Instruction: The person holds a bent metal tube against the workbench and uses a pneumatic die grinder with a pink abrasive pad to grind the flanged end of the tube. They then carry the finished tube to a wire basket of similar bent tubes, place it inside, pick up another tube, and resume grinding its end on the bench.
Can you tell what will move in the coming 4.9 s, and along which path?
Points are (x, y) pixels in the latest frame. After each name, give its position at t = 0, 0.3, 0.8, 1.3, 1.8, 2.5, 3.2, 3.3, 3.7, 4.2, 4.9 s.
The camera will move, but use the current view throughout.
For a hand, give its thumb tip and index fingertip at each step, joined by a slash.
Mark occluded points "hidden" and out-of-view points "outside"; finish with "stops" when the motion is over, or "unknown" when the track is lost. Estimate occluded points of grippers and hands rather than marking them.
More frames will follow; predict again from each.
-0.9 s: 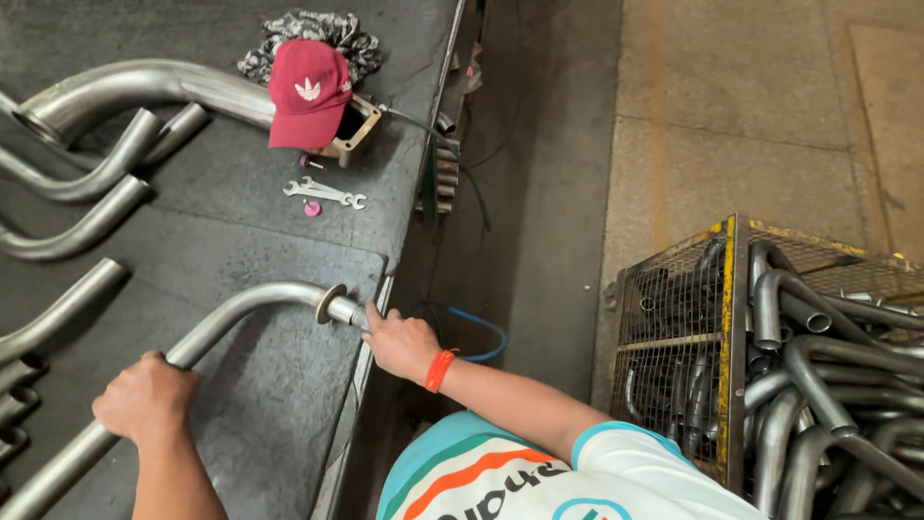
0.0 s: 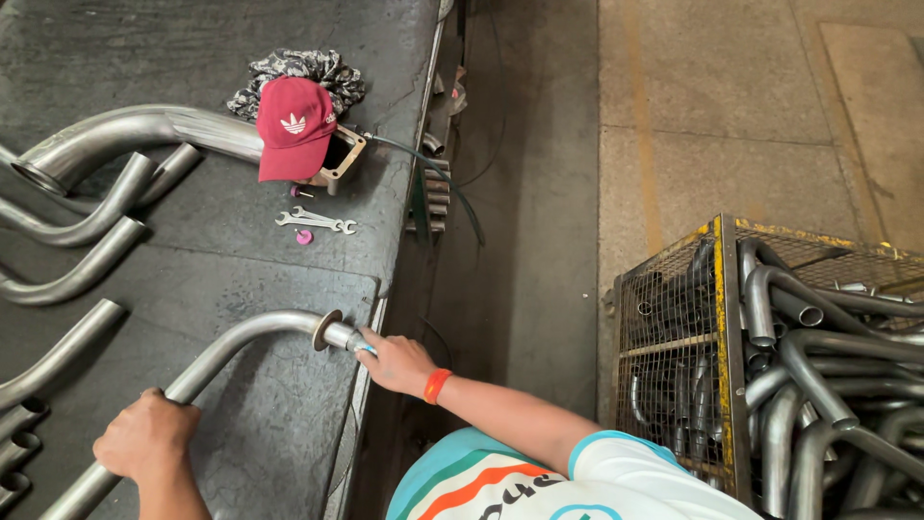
bent metal tube with flange: (173, 399) (174, 398) (174, 398) (174, 399) (172, 400) (175, 398) (174, 402) (172, 408) outside (131, 459) (158, 438)
pneumatic die grinder with pink tip: (365, 348) (368, 342) (371, 347) (368, 342) (366, 347) (369, 345) (406, 353) (423, 353) (451, 324) (436, 300) (374, 321)
left hand: (175, 416)/(166, 408) (173, 417)/(164, 407) (176, 415)/(164, 410) (179, 417)/(165, 411) (177, 415)/(164, 410) (176, 415)/(166, 411) (178, 414)/(170, 408) (174, 414)/(167, 406) outside (92, 455)/(97, 447) (195, 425)/(136, 405)
right hand: (361, 354)/(362, 331) (359, 350)/(356, 333) (360, 349)/(355, 340) (362, 348)/(360, 342) (361, 354)/(363, 336) (362, 349)/(360, 334) (396, 345)/(390, 347) (425, 357)/(417, 352) (448, 331)/(444, 322) (423, 319)/(430, 294) (367, 340)/(374, 308)

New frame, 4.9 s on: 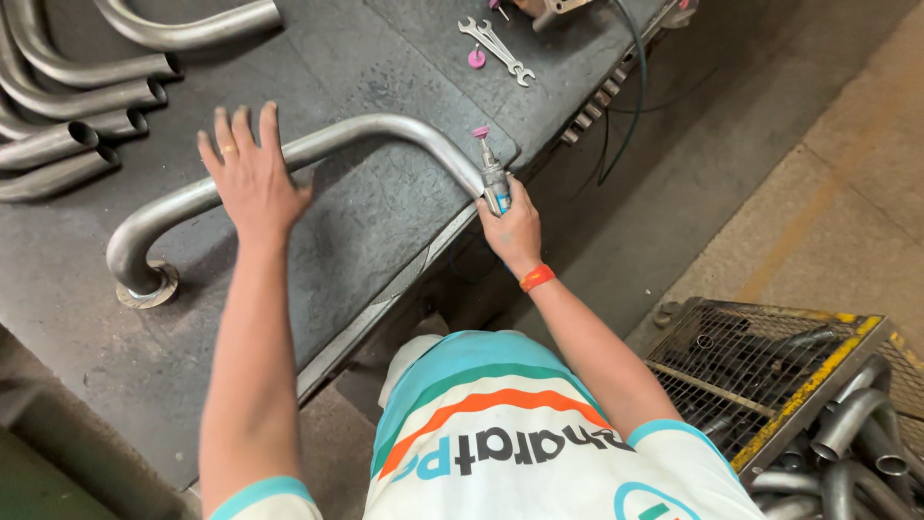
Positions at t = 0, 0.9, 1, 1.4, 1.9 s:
bent metal tube with flange: (271, 163) (287, 184) stops
pneumatic die grinder with pink tip: (497, 188) (541, 285) (539, 288) (530, 284) (528, 274)
left hand: (302, 173)/(269, 120) (286, 194)/(282, 183) stops
right hand: (479, 200)/(504, 175) (536, 292)/(545, 267) (535, 295)/(546, 266) (524, 293)/(535, 259) (522, 285)/(530, 248)

